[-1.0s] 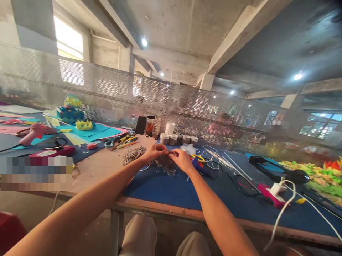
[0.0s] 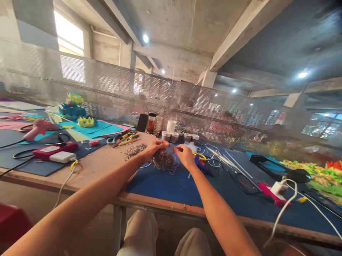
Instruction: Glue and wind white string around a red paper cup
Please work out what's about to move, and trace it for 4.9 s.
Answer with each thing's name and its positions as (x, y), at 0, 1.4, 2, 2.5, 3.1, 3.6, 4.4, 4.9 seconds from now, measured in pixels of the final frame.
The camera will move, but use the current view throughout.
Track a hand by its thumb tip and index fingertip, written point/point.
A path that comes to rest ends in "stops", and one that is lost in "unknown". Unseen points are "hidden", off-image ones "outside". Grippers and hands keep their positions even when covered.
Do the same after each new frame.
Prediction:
tangled bundle of string: (165, 159) (162, 159) (167, 158) (163, 156) (157, 152) (156, 155) (159, 161) (159, 161)
length of white string: hidden hidden hidden hidden (176, 136) (208, 143) (231, 148) (232, 154)
left hand: (169, 145)/(168, 147) (169, 145)/(170, 145) (169, 155)/(172, 148) (165, 140)/(166, 143) (157, 136)/(158, 137) (153, 136)/(153, 136) (161, 139)/(163, 139) (168, 160)/(168, 157)
right hand: (174, 147)/(175, 151) (176, 144)/(176, 146) (178, 146)/(178, 148) (174, 147)/(174, 145) (187, 139)/(185, 140) (227, 128)/(225, 125) (313, 140)/(323, 130) (302, 140)/(313, 126)

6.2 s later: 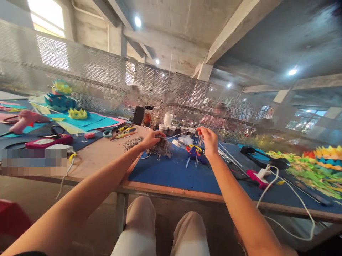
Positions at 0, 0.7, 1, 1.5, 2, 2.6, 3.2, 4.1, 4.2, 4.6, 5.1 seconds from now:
tangled bundle of string: (161, 147) (154, 142) (153, 142) (155, 143) (156, 146) (160, 148) (161, 150) (161, 151) (161, 150) (162, 150) (160, 142)
length of white string: (187, 132) (224, 124) (240, 126) (181, 162) (189, 164) stops
left hand: (163, 140)/(166, 137) (155, 129)/(155, 129) (152, 128)/(152, 128) (158, 130)/(159, 133) (161, 133)/(161, 133) (163, 136)/(166, 133) (167, 140)/(165, 141) (168, 141)/(166, 141) (168, 140)/(166, 140) (168, 143)/(165, 144) (153, 130)/(151, 128)
right hand: (202, 127)/(197, 129) (259, 121)/(251, 120) (272, 125)/(266, 123) (179, 140)/(179, 139) (164, 144)/(165, 146) (171, 141)/(171, 143) (173, 139)/(173, 139) (167, 143)/(168, 144) (169, 144)/(168, 144) (171, 143)/(169, 144) (177, 139)/(177, 144)

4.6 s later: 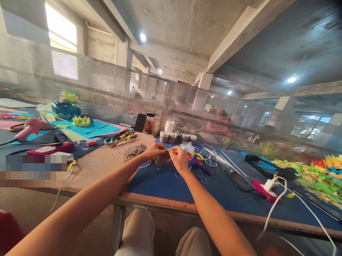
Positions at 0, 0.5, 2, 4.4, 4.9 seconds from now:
tangled bundle of string: (162, 158) (160, 149) (157, 155) stops
red paper cup: hidden hidden hidden (172, 121) (179, 148)
left hand: (169, 151)/(166, 152) (154, 137)/(152, 135) (161, 154)/(163, 145) (176, 117)/(174, 116) (175, 150)/(171, 150)
right hand: (172, 151)/(170, 152) (179, 147)/(178, 152) (202, 143)/(195, 147) unknown

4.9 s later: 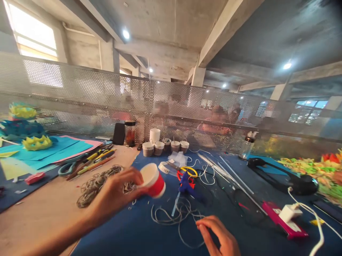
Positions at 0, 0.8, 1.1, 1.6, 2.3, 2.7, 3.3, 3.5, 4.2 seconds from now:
length of white string: (176, 215) (179, 225) (179, 224) (177, 225) outside outside outside outside (172, 241)
red paper cup: (152, 181) (140, 213) (140, 208) (132, 208) outside outside outside outside (126, 233)
left hand: (146, 187)/(140, 189) (143, 221)/(139, 214) (141, 221)/(137, 214) (135, 215)/(135, 205) outside/(147, 243) outside/(149, 241) outside outside (123, 210)/(141, 214)
right hand: (201, 228)/(197, 227) (201, 227)/(198, 224) (202, 229)/(198, 225) (201, 226)/(198, 219) outside/(154, 242) outside/(168, 248) outside/(164, 249) outside/(173, 241) (236, 241)/(227, 222)

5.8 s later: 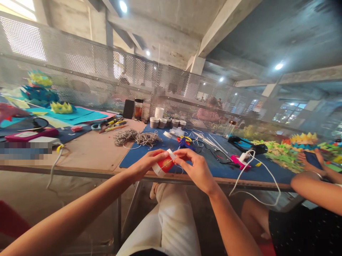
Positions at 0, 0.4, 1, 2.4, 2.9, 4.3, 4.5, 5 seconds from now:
length of white string: (177, 160) (176, 162) (172, 159) (169, 159) (167, 158) (170, 157) (169, 158) (165, 159)
red paper cup: (165, 164) (163, 169) (166, 172) (161, 179) (160, 181) (157, 165) (152, 164) (150, 167)
left hand: (168, 153)/(171, 158) (170, 159)/(172, 163) (172, 169)/(172, 167) (167, 173)/(169, 171) (164, 173)/(164, 170) (160, 167)/(159, 163) (154, 164)/(155, 163) (157, 171)/(154, 169)
right hand: (177, 159)/(174, 156) (177, 159)/(174, 160) (175, 161)/(172, 160) (177, 165)/(176, 165) (173, 168)/(171, 169) (172, 167)/(169, 167) (173, 168)/(170, 168) (170, 168)/(168, 169)

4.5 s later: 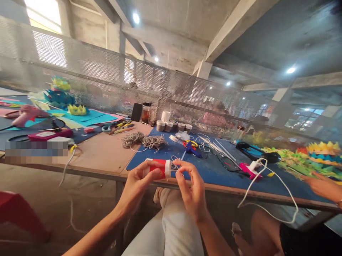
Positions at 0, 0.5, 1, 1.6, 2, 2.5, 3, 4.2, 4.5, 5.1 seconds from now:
red paper cup: (159, 169) (157, 171) (155, 170) (157, 152) (160, 160) stops
blue hot glue gun: (192, 149) (192, 149) (192, 149) (190, 147) (192, 144) (212, 139) (231, 143) (194, 166) stops
red and yellow scissors: (191, 144) (191, 144) (191, 144) (191, 144) (191, 144) (191, 144) (191, 144) (191, 144) (189, 148) (185, 147)
left hand: (161, 169)/(162, 168) (164, 176)/(160, 174) (162, 174)/(156, 172) (163, 155)/(159, 153) (166, 161)/(162, 158) (166, 161)/(163, 159) (167, 163)/(164, 160) (167, 163)/(163, 161) (166, 164)/(163, 161) (166, 165)/(165, 163)
right hand: (180, 174)/(177, 174) (176, 174)/(175, 175) (178, 178)/(175, 176) (193, 152)/(193, 149) (196, 149)/(196, 144) (207, 143)/(205, 142) (222, 150)/(222, 145) (203, 168)/(195, 162) (194, 150)/(194, 149) (188, 147)/(189, 145)

